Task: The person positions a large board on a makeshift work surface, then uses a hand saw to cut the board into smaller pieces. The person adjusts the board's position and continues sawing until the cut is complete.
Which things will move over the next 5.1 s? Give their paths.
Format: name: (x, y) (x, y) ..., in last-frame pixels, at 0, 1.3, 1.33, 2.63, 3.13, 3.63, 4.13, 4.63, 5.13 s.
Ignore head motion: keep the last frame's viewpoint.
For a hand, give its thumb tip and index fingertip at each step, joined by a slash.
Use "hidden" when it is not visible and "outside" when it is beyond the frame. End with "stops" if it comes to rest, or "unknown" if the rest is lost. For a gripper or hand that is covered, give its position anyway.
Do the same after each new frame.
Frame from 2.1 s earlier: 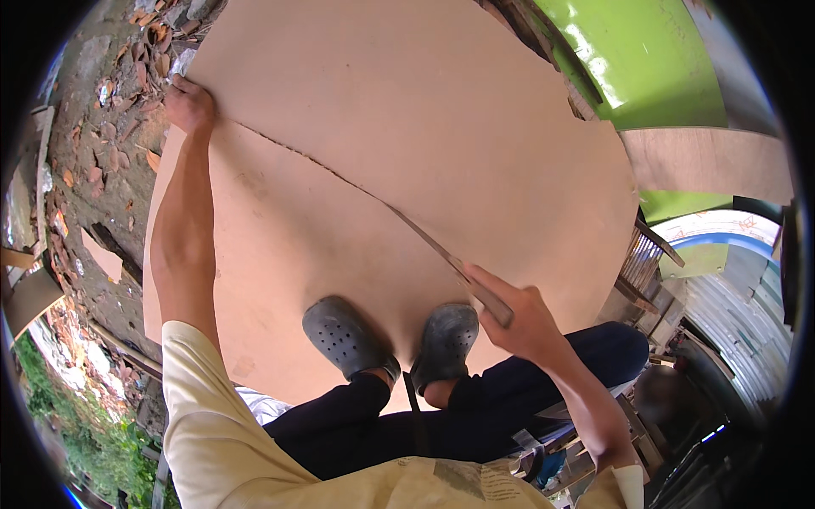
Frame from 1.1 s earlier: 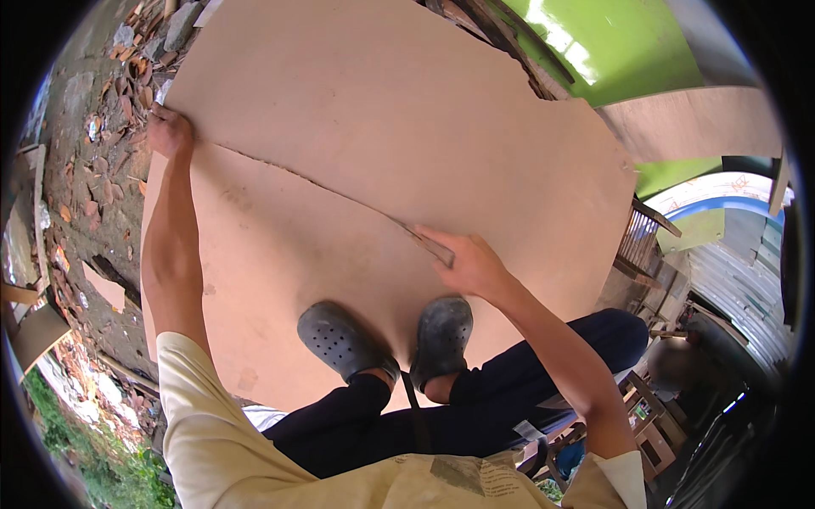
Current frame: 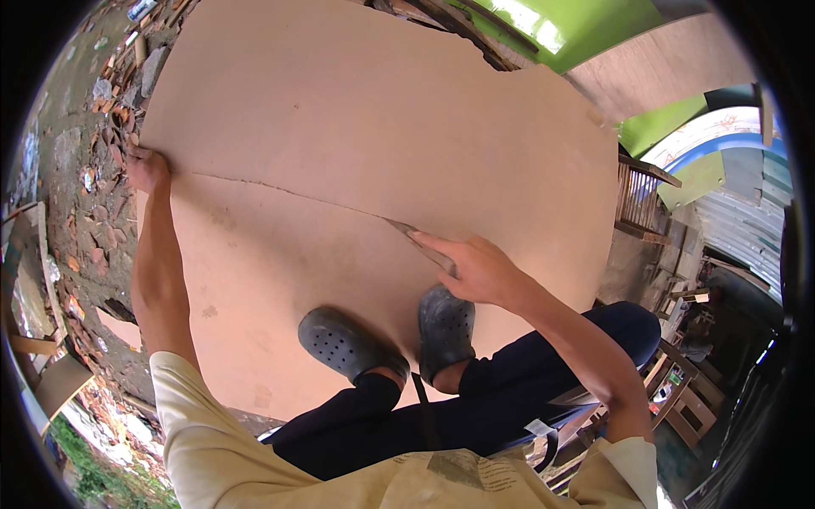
hand saw with wooden handle: (424, 246) (459, 254) (455, 253) (458, 246) (442, 242) (440, 250) (490, 265) (562, 288) (538, 274)
left hand: (131, 142)/(125, 139) (134, 147)/(132, 148) (132, 147)/(131, 148) (332, 180)/(298, 166) (411, 220)/(370, 218) (409, 228)/(372, 224) (420, 234)/(400, 216) stops
right hand: (449, 269)/(418, 231) (479, 271)/(453, 241) (475, 270)/(450, 239) (471, 262)/(448, 237) (453, 260)/(437, 235) (452, 267)/(435, 238) (507, 284)/(483, 249) (589, 308)/(568, 276) (549, 294)/(524, 260)

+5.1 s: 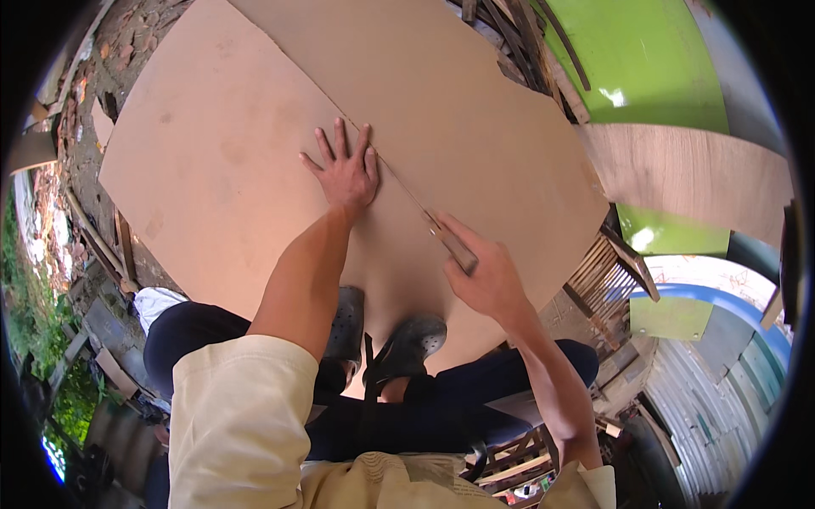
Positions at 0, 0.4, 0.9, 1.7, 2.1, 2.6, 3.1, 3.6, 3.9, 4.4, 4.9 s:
hand saw with wooden handle: (446, 238) (409, 210) (438, 239) (448, 253) (445, 254) (444, 252) (472, 296) (437, 241) (484, 302) (442, 248) (495, 317)
right hand: (446, 266)/(440, 214) (418, 237)/(414, 194) (446, 267)/(439, 222) (459, 294)/(453, 248) (450, 290)/(450, 242) (453, 293)/(449, 249) (475, 342)/(474, 291) (439, 262)/(436, 225) (490, 343)/(487, 295) (443, 265)/(441, 233) (505, 359)/(501, 318)

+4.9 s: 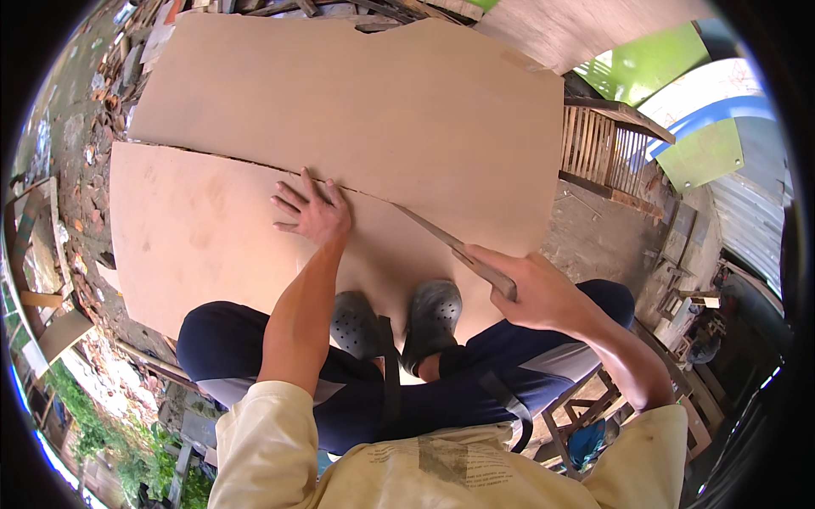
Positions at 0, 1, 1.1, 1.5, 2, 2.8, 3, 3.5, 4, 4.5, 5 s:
hand saw with wooden handle: (461, 251) (448, 242) (444, 238) (441, 225) (468, 246) (538, 245) (538, 246) (525, 255) (512, 270) (518, 282) (524, 278)
tan board piece with notched edge: (353, 104) (353, 104) (353, 104) (353, 104) (353, 104) (353, 104) (380, 106) (376, 106) (382, 110) (369, 105) (366, 101)
left hand: (329, 181)/(302, 168) (375, 196)/(364, 175) (375, 195)/(363, 174) (377, 197)/(363, 177) (378, 191)/(363, 172) (332, 130)/(297, 146) (298, 128)/(279, 157) (275, 130)/(274, 158) (271, 129)/(273, 156) (277, 143)/(283, 151) (283, 146)/(290, 159)
right hand: (498, 291)/(469, 249) (470, 283)/(450, 239) (462, 271)/(443, 230) (455, 245)/(432, 215) (498, 276)/(469, 238) (563, 292)/(559, 245) (559, 293)/(556, 246) (548, 306)/(540, 259) (537, 323)/(523, 273) (555, 325)/(534, 281) (566, 315)/(542, 274)

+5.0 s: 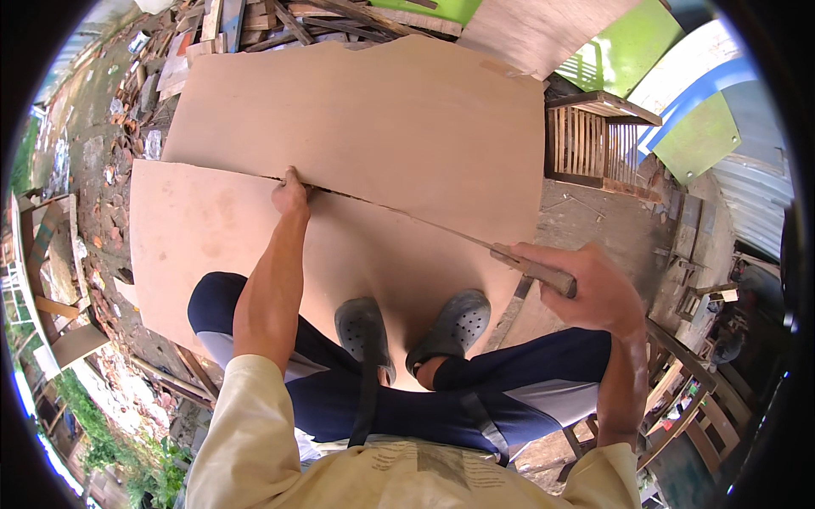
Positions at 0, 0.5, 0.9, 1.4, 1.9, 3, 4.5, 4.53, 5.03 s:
hand saw with wooden handle: (502, 253) (501, 261) (508, 260) (426, 225) (467, 246) (442, 239) (463, 252) (467, 256) (493, 255)
tan board piece with notched edge: (363, 121) (363, 122) (362, 123) (364, 122) (355, 124) (368, 120) (396, 136) (397, 136) (397, 129)
left hand: (290, 165)/(297, 178) (293, 157)/(301, 186) (292, 159)/(302, 187) (291, 158)/(303, 187) (288, 160)/(299, 189) (287, 162)/(301, 190) (281, 168)/(295, 197) stops
right hand: (551, 289)/(520, 247) (555, 301)/(521, 259) (557, 301)/(526, 259) (446, 248)/(425, 219) (496, 274)/(469, 237) (458, 261)/(441, 229) (471, 267)/(456, 239) (476, 271)/(461, 242) (510, 285)/(492, 249)

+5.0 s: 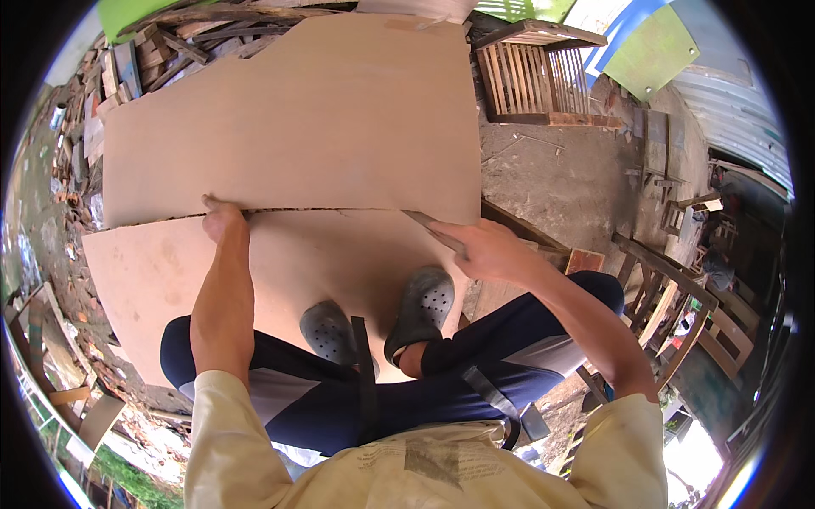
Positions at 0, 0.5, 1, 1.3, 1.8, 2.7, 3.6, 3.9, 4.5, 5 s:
hand saw with wooden handle: (434, 229) (451, 236) (441, 221) (456, 237) (476, 232) (491, 236) (494, 220) (558, 196) (564, 109) (640, 93)
tan board piece with notched edge: (297, 125) (299, 126) (299, 122) (312, 129) (315, 124) (308, 122) (311, 123) (300, 122) (266, 90) (196, 29)
left hand: (202, 193)/(226, 217) (201, 194)/(225, 217) (201, 192)/(225, 217) (203, 192)/(226, 218) (203, 192)/(222, 218) (204, 190)/(219, 215) (210, 186)/(224, 213) (218, 183)/(226, 210) (203, 137)/(207, 137) (113, 118)/(107, 114)
right hand: (460, 257)/(431, 222) (479, 265)/(447, 226) (456, 236)/(433, 210) (476, 257)/(449, 222) (494, 254)/(470, 224) (518, 262)/(491, 233) (515, 235)/(495, 216) (576, 221)/(562, 193) (595, 161)/(593, 115) (651, 154)/(666, 116)

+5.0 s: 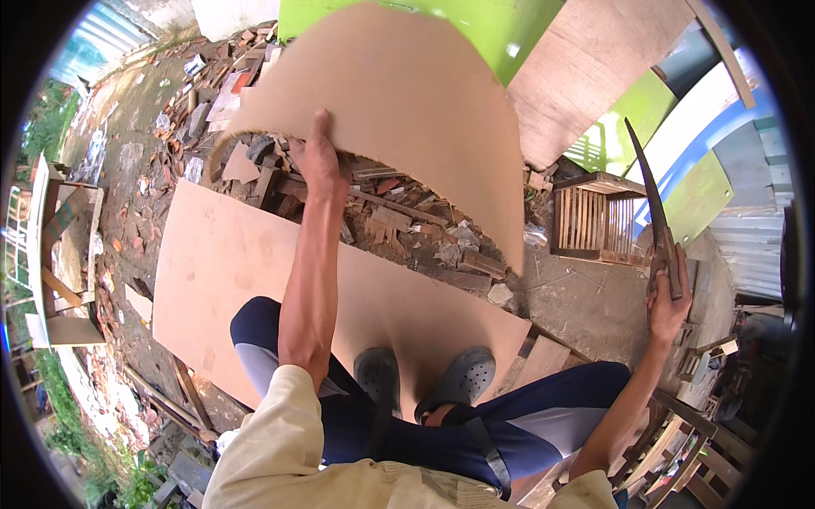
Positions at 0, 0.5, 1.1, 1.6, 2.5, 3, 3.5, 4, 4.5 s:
hand saw with wooden handle: (660, 229) (674, 236) (647, 239) (595, 231) (589, 271) (590, 269) (578, 268) (552, 271) (557, 272)
tan board piece with notched edge: (388, 89) (393, 52) (417, 159) stops
left hand: (323, 110)/(308, 102) (350, 87)/(336, 81) (398, 175)/(394, 179) (439, 291)/(429, 279) (433, 313)/(423, 289) (438, 314)/(440, 292) (436, 310)/(432, 278) (423, 301)/(423, 283) (444, 293)/(443, 290)
right hand: (662, 272)/(675, 244) (670, 284)/(686, 257) (649, 282)/(663, 252) (609, 269)/(614, 233) (605, 313)/(604, 276) (603, 311)/(603, 275) (592, 307)/(589, 271) (572, 305)/(566, 271) (574, 304)/(568, 270)

